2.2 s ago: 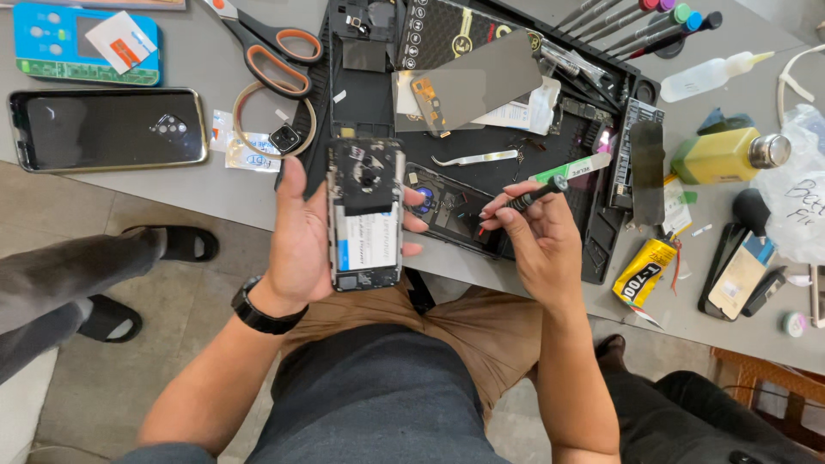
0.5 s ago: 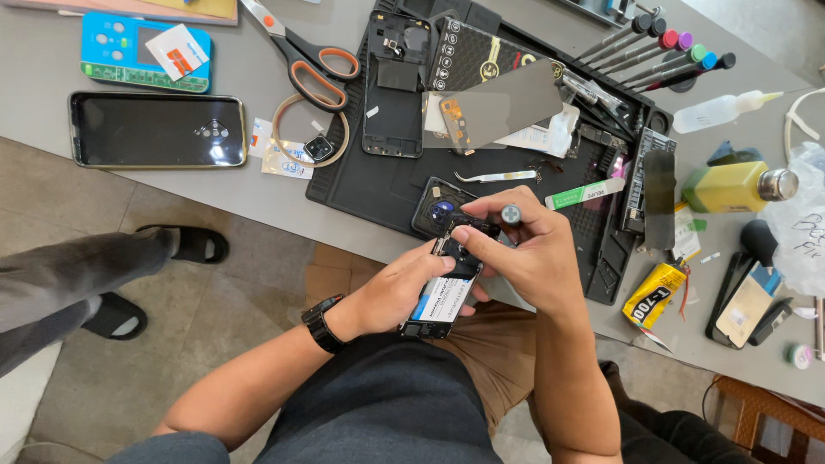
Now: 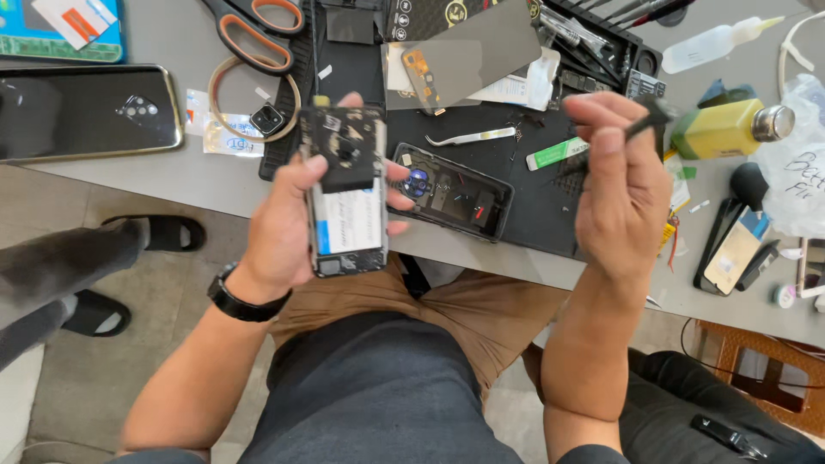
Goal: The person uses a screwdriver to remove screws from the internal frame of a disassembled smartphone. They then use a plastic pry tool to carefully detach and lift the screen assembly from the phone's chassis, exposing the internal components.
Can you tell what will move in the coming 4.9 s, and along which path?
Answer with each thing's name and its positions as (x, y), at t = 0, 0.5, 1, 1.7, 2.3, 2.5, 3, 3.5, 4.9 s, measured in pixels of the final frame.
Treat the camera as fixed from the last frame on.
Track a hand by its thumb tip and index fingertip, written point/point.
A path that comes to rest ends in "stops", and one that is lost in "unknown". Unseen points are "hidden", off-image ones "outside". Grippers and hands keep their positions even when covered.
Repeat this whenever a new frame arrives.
opened smartphone with exposed battery: (346, 191) (356, 190) (355, 194) (358, 195) (432, 240) (433, 245) stops
grey precision screwdriver: (628, 133) (545, 183) (527, 174) (525, 179) (506, 191) (497, 193) (494, 194) (493, 192) (472, 195)
left hand: (323, 158)/(357, 99) (331, 158)/(396, 159) (332, 161)/(392, 152) (336, 163)/(394, 152) (432, 208)/(457, 176) (435, 213)/(458, 192) (432, 212)/(456, 187) stops
right hand: (611, 130)/(571, 107) (527, 187)/(614, 151) (509, 179)/(595, 135) (509, 183)/(588, 141) (498, 199)/(592, 155) (492, 201)/(576, 157) (487, 202)/(568, 156) (486, 199)/(566, 154) (457, 213)/(469, 164)

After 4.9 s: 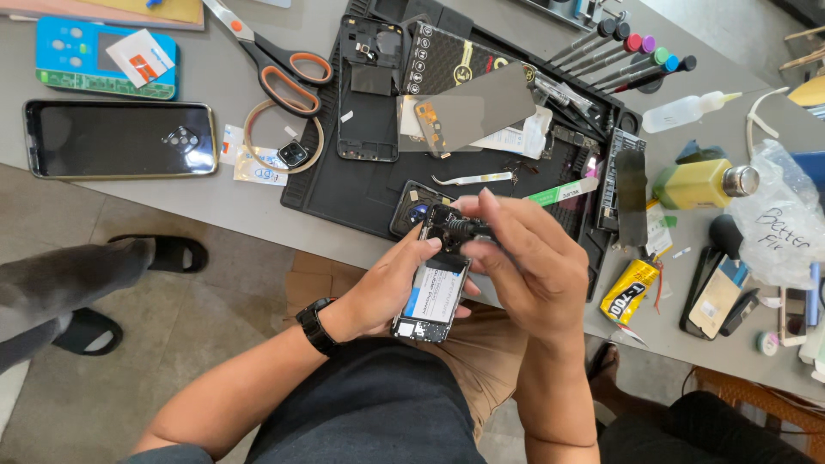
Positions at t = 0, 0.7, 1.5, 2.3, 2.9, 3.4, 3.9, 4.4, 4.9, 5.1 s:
opened smartphone with exposed battery: (434, 275) (437, 272) (338, 198) (332, 200) (385, 178) (433, 199) (431, 199) (423, 184) (428, 186) (438, 218)
grey precision screwdriver: (477, 228) (482, 231) (534, 251) (518, 231) (572, 237) (489, 245) (485, 247) (496, 311) (482, 317) (487, 345)
thin blue-purple phone frame: (415, 209) (415, 209) (415, 209) (457, 227) (535, 183) (433, 196) (431, 196) (423, 183) (428, 185) (438, 217)
left hand: (439, 245)/(465, 220) (444, 240)/(469, 204) (279, 149)/(343, 116) (264, 154)/(330, 119) (310, 158)/(395, 125) (368, 177)/(441, 145) (409, 185)/(451, 151) (387, 153)/(438, 134) (394, 152)/(442, 139) (415, 178)/(476, 193)
right hand: (462, 243)/(476, 201) (476, 233)/(488, 203) (482, 268)/(508, 223) (472, 268)/(507, 217) (508, 232)/(559, 196) (421, 257)/(481, 208) (417, 264)/(479, 211) (451, 264)/(477, 248) (460, 257)/(451, 260) (442, 297)/(455, 289)

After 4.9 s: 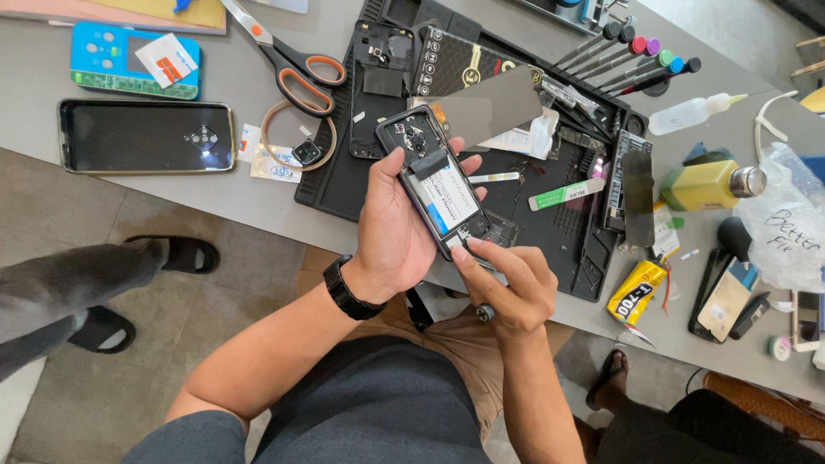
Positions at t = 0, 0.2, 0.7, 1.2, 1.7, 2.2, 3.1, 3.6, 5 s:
opened smartphone with exposed battery: (433, 183) (442, 214) (438, 351) (440, 243) (433, 218) (377, 220) (311, 213) (380, 225) (393, 230)
grey precision screwdriver: (485, 311) (490, 337) (533, 328) (507, 323) (510, 293) (539, 275) (560, 224) hidden (564, 262)
thin blue-purple phone frame: (433, 182) (442, 212) (438, 349) (439, 242) (453, 209) (476, 226) (387, 197) (461, 210) (457, 256)
left hand: (400, 150)/(448, 137) (421, 174)/(480, 190) (442, 320)/(465, 278) (373, 213)/(413, 167) (373, 189)/(413, 144) (295, 173)/(414, 170) (237, 178)/(350, 162) (336, 189)/(431, 182) (451, 262)/(429, 183)
right hand: (463, 252)/(455, 255) (446, 291)/(458, 282) (489, 316)/(474, 305) (442, 335)/(484, 265) (464, 279)/(485, 239) (522, 282)/(478, 254) (550, 221)/(559, 198) (507, 226)/(501, 213) (455, 211)/(452, 208)

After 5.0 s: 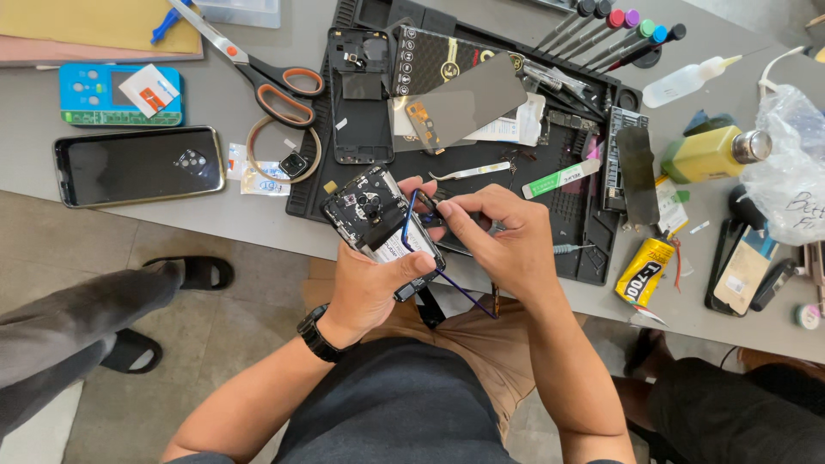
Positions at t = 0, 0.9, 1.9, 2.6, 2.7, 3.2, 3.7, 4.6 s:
opened smartphone with exposed battery: (382, 233) (315, 219) (373, 231) (374, 236) (376, 237) (377, 238) stops
thin blue-purple phone frame: (450, 253) (387, 238) (440, 245) (440, 247) (441, 248) (443, 249) (445, 252) (447, 255)
left hand: (441, 260)/(415, 182) (346, 218)/(340, 166) (425, 245)/(399, 178) (430, 254)/(399, 180) (431, 258)/(401, 182) (435, 268)/(404, 186) (438, 278)/(409, 192) (438, 273)/(408, 194)
right hand: (443, 208)/(440, 205) (474, 221)/(473, 220) (452, 224)/(454, 223) (446, 221)/(448, 222) (446, 218)/(448, 220) (449, 223)/(447, 216) (452, 226)/(449, 219) (453, 230)/(452, 224)

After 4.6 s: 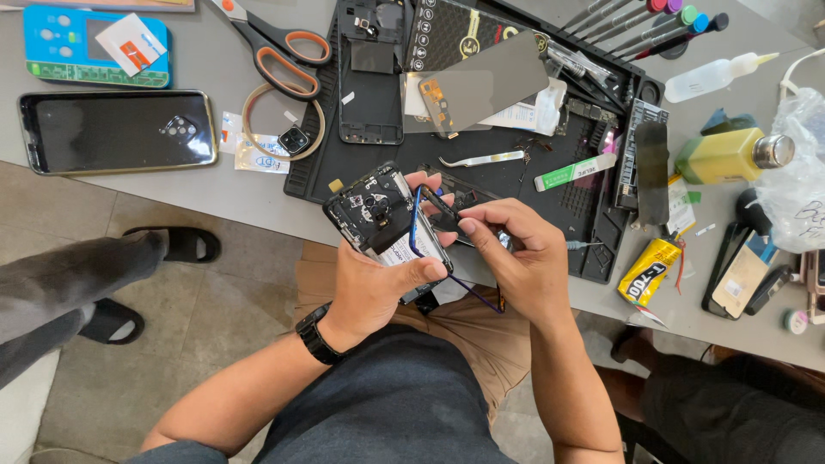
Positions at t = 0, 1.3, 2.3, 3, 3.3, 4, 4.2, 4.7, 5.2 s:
opened smartphone with exposed battery: (387, 233) (388, 196) (546, 234) (479, 211) (475, 225) (469, 203) (483, 202) (501, 220) (537, 218)
thin blue-purple phone frame: (458, 249) (463, 212) (406, 220) (443, 230) (459, 228) (474, 201) (488, 200) (505, 219) (538, 217)
left hand: (450, 270)/(420, 181) (412, 186)/(408, 129) (379, 149)/(397, 116) (441, 158)/(446, 129) (455, 161)/(443, 132) (477, 141)/(443, 107) (460, 125)/(458, 124) (485, 142)/(490, 148) (460, 165)/(485, 161)
right hand: (465, 221)/(464, 216) (472, 270)/(467, 237) (564, 277)/(563, 234) (486, 257)/(499, 214) (478, 258)/(486, 206) (492, 272)/(502, 222) (509, 270)/(514, 225) (542, 288)/(545, 244) (586, 282)/(591, 243)

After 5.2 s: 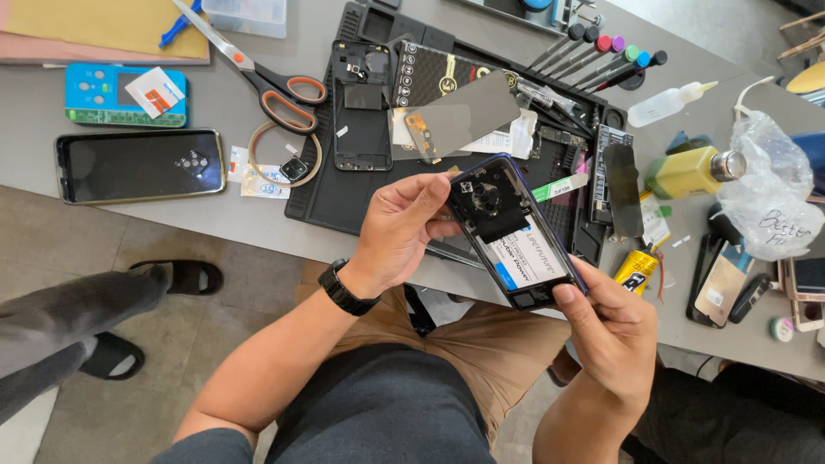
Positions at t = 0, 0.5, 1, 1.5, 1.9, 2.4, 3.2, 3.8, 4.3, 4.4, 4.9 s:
opened smartphone with exposed battery: (513, 232) (507, 231) (493, 239) (437, 373) (439, 377) (441, 371) (449, 371) (447, 345) (468, 222) (463, 218) (461, 214)
thin blue-purple phone frame: (513, 231) (507, 230) (493, 238) (437, 371) (439, 376) (441, 370) (449, 370) (447, 344) (474, 219) (469, 215) (463, 212)
left hand: (440, 186)/(463, 183) (448, 211)/(463, 217) (439, 202)/(465, 208) (429, 313)/(444, 315) (435, 334)/(449, 336) (439, 329)/(457, 330) (437, 346)/(409, 367) (438, 299)/(491, 349) (456, 199)/(463, 189) (450, 198)/(452, 194) (445, 197)/(454, 187)
right hand: (563, 291)/(566, 255) (558, 291)/(562, 254) (520, 319)/(531, 268) (490, 411)/(474, 344) (475, 351)/(474, 353) (473, 337)/(473, 351) (482, 333)/(483, 348) (489, 302)/(485, 312) (475, 267)/(500, 242) (470, 254)/(493, 236) (465, 242)/(482, 232)

